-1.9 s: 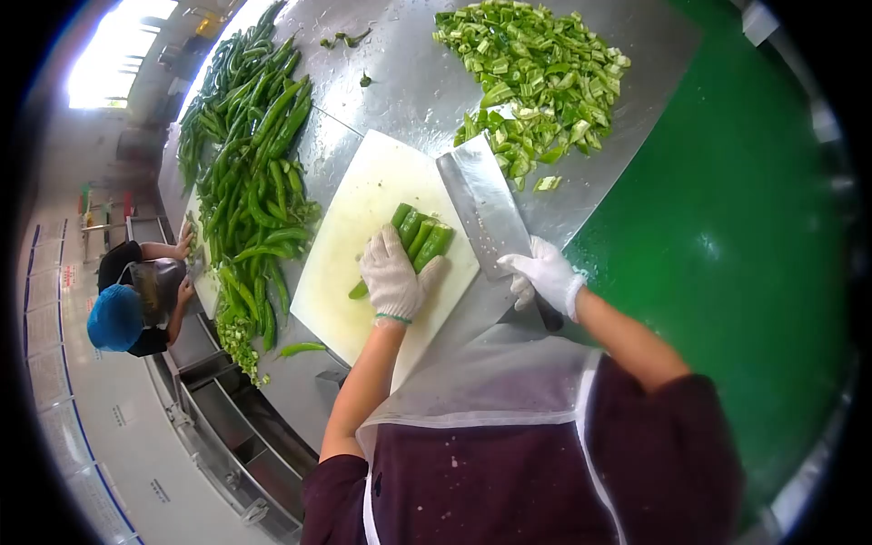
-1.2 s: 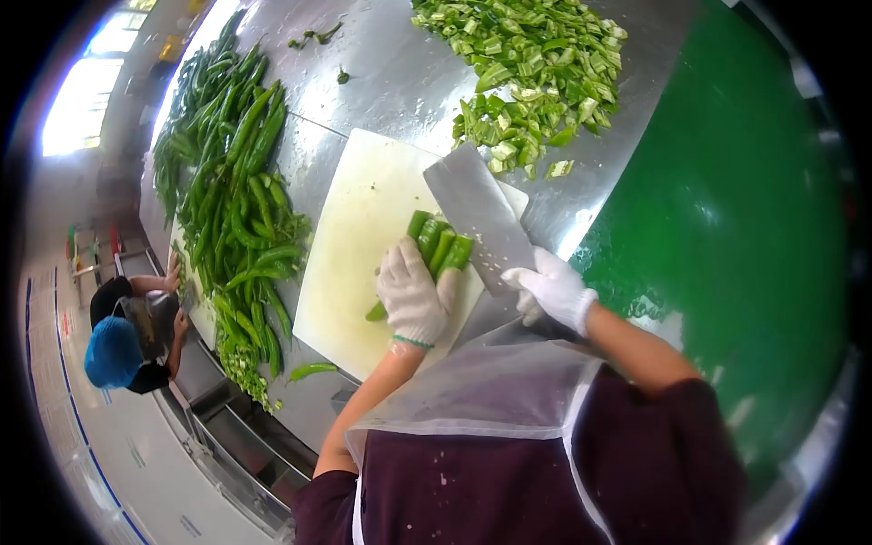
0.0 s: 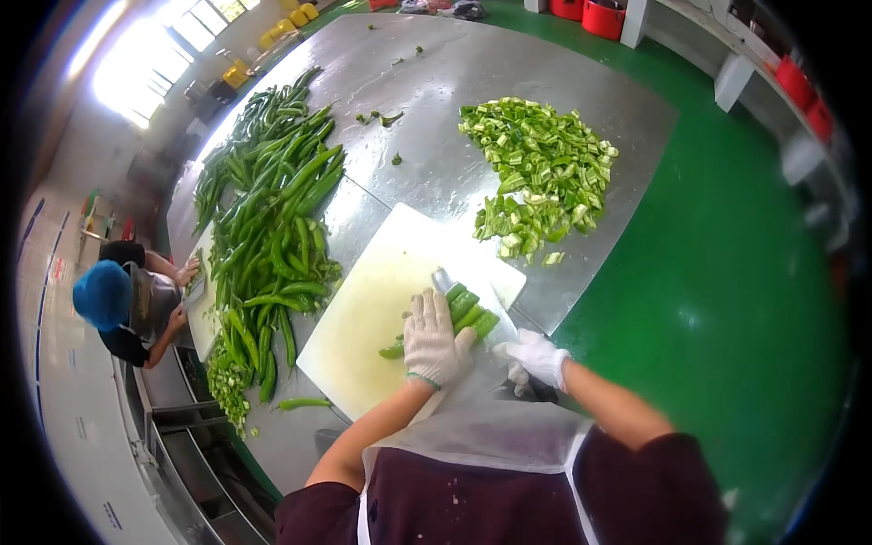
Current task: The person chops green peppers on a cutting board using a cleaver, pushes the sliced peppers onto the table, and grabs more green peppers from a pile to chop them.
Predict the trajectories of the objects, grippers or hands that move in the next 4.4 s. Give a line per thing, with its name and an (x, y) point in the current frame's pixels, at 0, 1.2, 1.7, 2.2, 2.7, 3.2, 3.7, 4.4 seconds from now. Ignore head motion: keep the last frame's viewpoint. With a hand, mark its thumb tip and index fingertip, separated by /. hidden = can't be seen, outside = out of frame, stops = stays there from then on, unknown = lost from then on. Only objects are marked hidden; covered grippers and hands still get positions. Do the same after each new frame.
steel cleaver: (480, 316) (475, 326) (447, 340) (408, 320) (442, 320) (434, 291) (435, 297) (425, 309)
bunch of four green peppers: (454, 322) (450, 327) (446, 327) (423, 319) (408, 313) (419, 317) (421, 314) (419, 322)
left hand: (469, 332)/(435, 293) (441, 342)/(421, 309) (450, 351)/(417, 308) (436, 344)/(391, 308) (416, 337)/(384, 310) (450, 343)/(395, 299) (445, 338)/(401, 298) (440, 346)/(392, 306)
right hand: (500, 349)/(500, 349) (484, 356)/(490, 360) (460, 374)/(472, 380) (440, 372)/(453, 362) (473, 362)/(486, 348) (487, 309)/(488, 298) (499, 326)/(498, 313) (493, 330)/(493, 320)

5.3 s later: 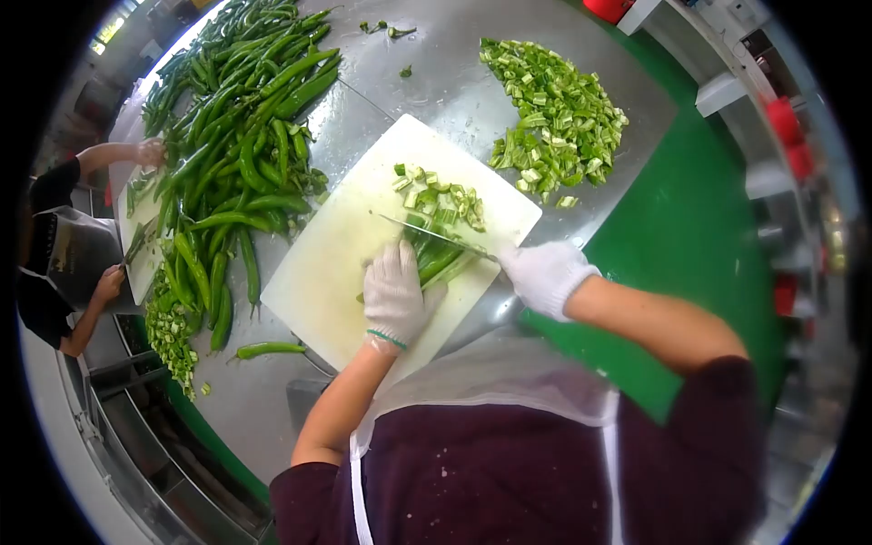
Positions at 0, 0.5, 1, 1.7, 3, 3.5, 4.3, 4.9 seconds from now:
steel cleaver: (443, 237) (440, 233) (422, 242) (411, 246) (407, 246) (399, 266) (389, 296) (441, 152)
bunch of four green peppers: (433, 243) (435, 251) (434, 234) (426, 232) (422, 232) (421, 240) (420, 237) (476, 148)
left hand: (440, 286)/(406, 242) (435, 291)/(405, 252) (432, 289)/(416, 256) (405, 272)/(402, 258) (377, 282)/(374, 281) (371, 296)/(368, 297) (362, 320)/(356, 314) (353, 326)/(335, 316)
right hand: (520, 271)/(516, 260) (520, 274)/(515, 261) (490, 262)/(486, 253) (482, 286)/(480, 274) (478, 281)/(474, 272) (468, 294)/(466, 283) (448, 323)/(452, 311) (473, 187)/(476, 178)

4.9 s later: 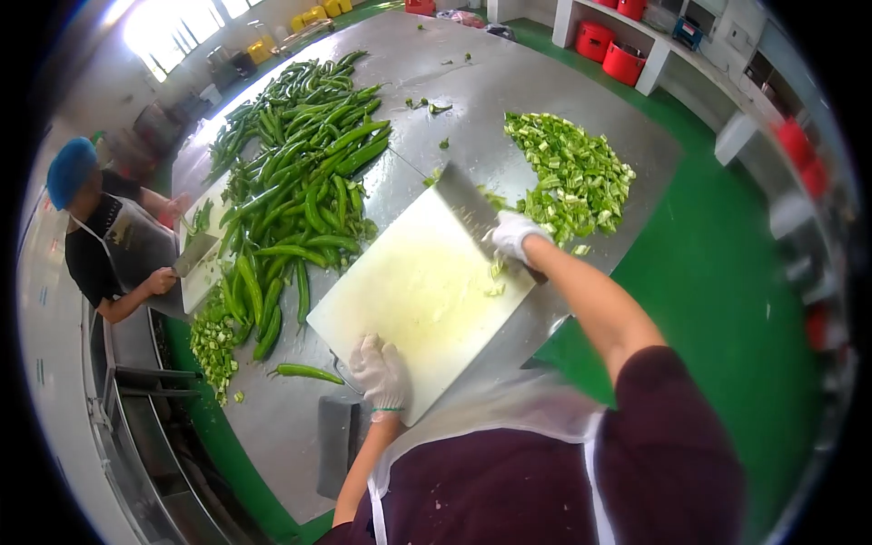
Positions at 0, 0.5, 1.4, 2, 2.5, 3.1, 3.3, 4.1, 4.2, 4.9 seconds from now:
steel cleaver: (470, 207) (481, 291) (624, 177) (625, 184) (625, 190) (622, 183) (620, 180) (472, 203) stops
left hand: (389, 347)/(374, 337) (386, 343)/(373, 336) (469, 162)/(460, 161) (440, 153)/(441, 154) (440, 99)/(437, 98) (515, 131)/(501, 127) (495, 139)/(476, 126) (288, 353)/(264, 348) (292, 330)/(272, 314) (312, 237)/(313, 234)
right hand: (496, 235)/(500, 230) (532, 300)/(532, 291) (617, 205)/(620, 205) (615, 210)/(620, 211) (612, 215)/(617, 215) (614, 208)/(617, 210) (615, 206)/(616, 208) (492, 239)/(492, 225) (480, 243)/(483, 227) (478, 240)/(480, 228)

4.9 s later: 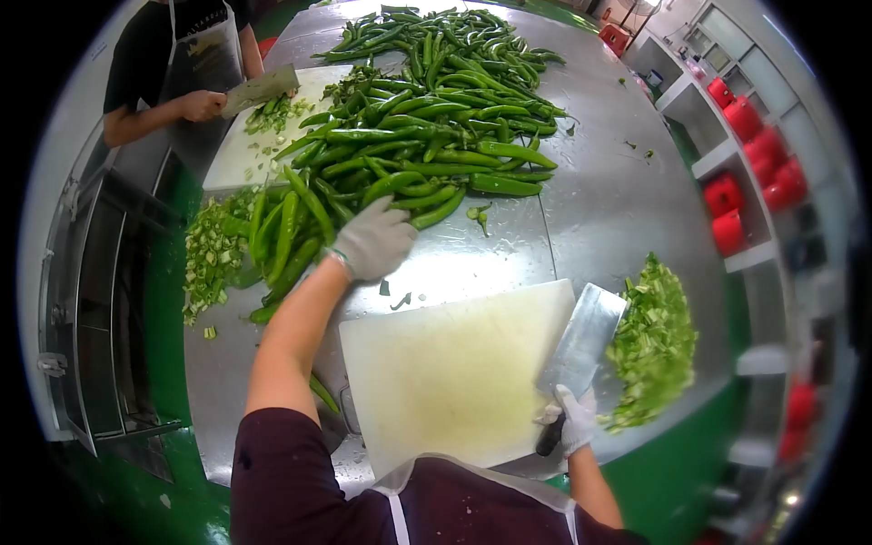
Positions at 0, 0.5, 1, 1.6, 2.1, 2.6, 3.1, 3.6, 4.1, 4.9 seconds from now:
steel cleaver: (583, 343) (579, 342) (576, 347) (575, 346) (577, 343) (575, 344) (573, 340) (573, 335) (572, 351) (563, 362)
long green pepper: (322, 391) (322, 391) (322, 391) (275, 383) (312, 267) (310, 208) hidden hidden hidden (469, 396)
pair of green peppers: hidden hidden hidden hidden hidden hidden (378, 259) (384, 273) (472, 358) (467, 405)
left hand: (406, 248)/(409, 243) (384, 293)/(402, 283) (262, 319)/(260, 309) (258, 348)/(249, 336) (318, 251)/(329, 243) (295, 203)/(301, 194) (360, 247)/(365, 246) (376, 263)/(378, 258) (477, 378)/(471, 344) (459, 413)/(453, 388)
right hand: (562, 387)/(570, 373) (559, 388)/(569, 372) (559, 388)/(571, 372) (559, 388)/(570, 371) (557, 387)/(570, 367) (559, 386)/(569, 371) (557, 387)/(569, 369) (553, 386)/(562, 368) (555, 393)/(569, 371) (552, 394)/(553, 390)

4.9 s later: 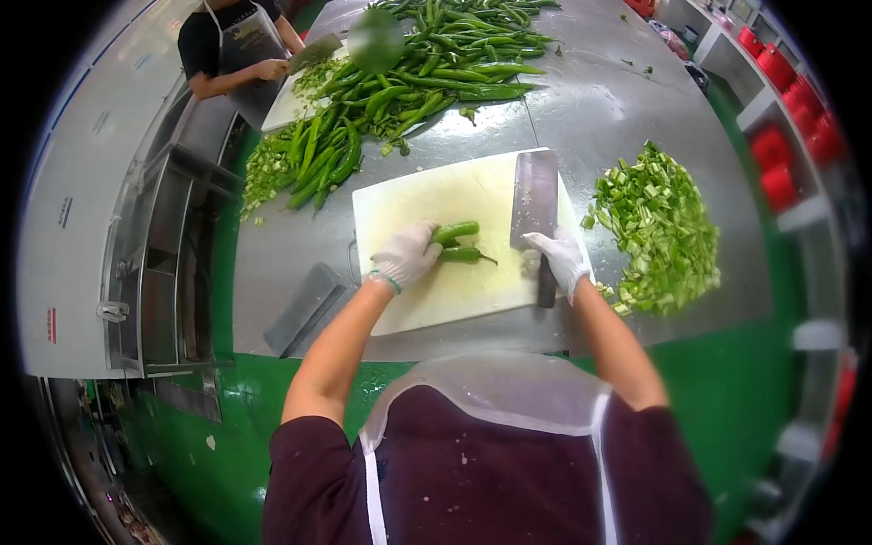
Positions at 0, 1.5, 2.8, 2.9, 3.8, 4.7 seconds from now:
steel cleaver: (534, 204) (528, 246) (494, 235) (510, 225) (568, 247) (588, 278)
long green pepper: (447, 233) (408, 218) (408, 218) (408, 218) (411, 219) (486, 232)
pair of green peppers: (452, 252) (478, 256) (475, 271) (470, 276) (515, 258) (515, 258)
left hand: (436, 245)/(434, 226) (469, 271)/(474, 248) (475, 282)/(475, 264) (473, 281)/(469, 260) (443, 241)/(424, 194) (495, 254)/(502, 223)
right hand: (527, 237)/(532, 238) (551, 310)/(562, 296) (532, 280)/(533, 272) (546, 281)/(550, 274) (575, 300)/(588, 297) (576, 322)/(581, 316)

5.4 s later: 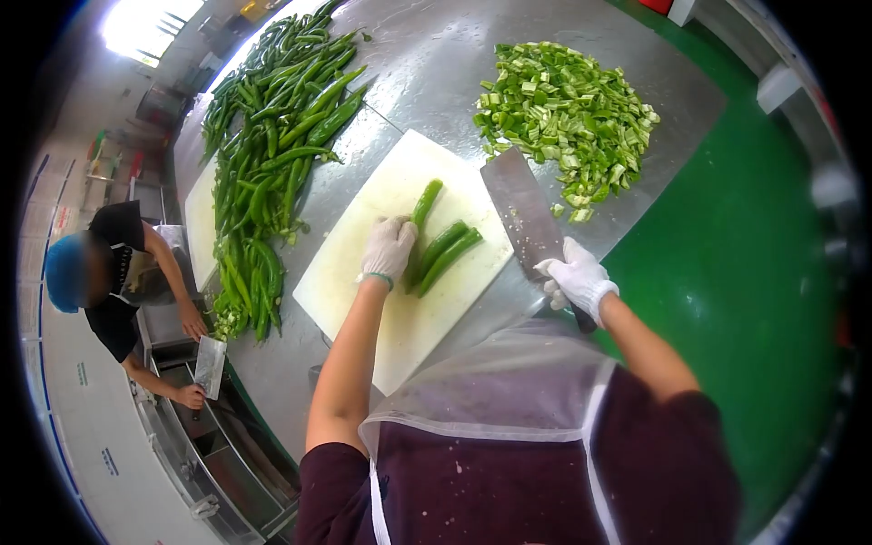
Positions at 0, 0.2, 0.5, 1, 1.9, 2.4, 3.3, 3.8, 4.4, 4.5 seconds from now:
steel cleaver: (525, 215) (526, 215) (518, 198) (502, 205) (491, 206) (479, 200) (455, 238) (426, 265) (414, 242) (439, 203)
long green pepper: (416, 222) (420, 222) (439, 231) (435, 235) (436, 234) (436, 237) (428, 239) (420, 234) (401, 232) (416, 234)
pair of green peppers: (441, 255) (441, 255) (454, 251) (454, 248) (456, 242) (456, 242) (445, 255) (436, 255) (412, 252) (424, 253)
left hand: (413, 229)/(403, 209) (433, 238)/(412, 204) (455, 271)/(427, 222) (455, 267)/(429, 227) (449, 263)/(431, 225) (448, 260)/(432, 226) (437, 269)/(411, 236) (437, 273)/(401, 233) (423, 270)/(383, 241) (428, 272)/(392, 242)
right hand: (541, 268)/(544, 258) (541, 266)/(543, 255) (539, 249)/(545, 245) (527, 253)/(529, 245) (503, 252)/(503, 247) (495, 245)/(500, 246) (480, 278)/(491, 275) (461, 302)/(479, 297) (449, 286)/(470, 282) (474, 251)/(492, 245)

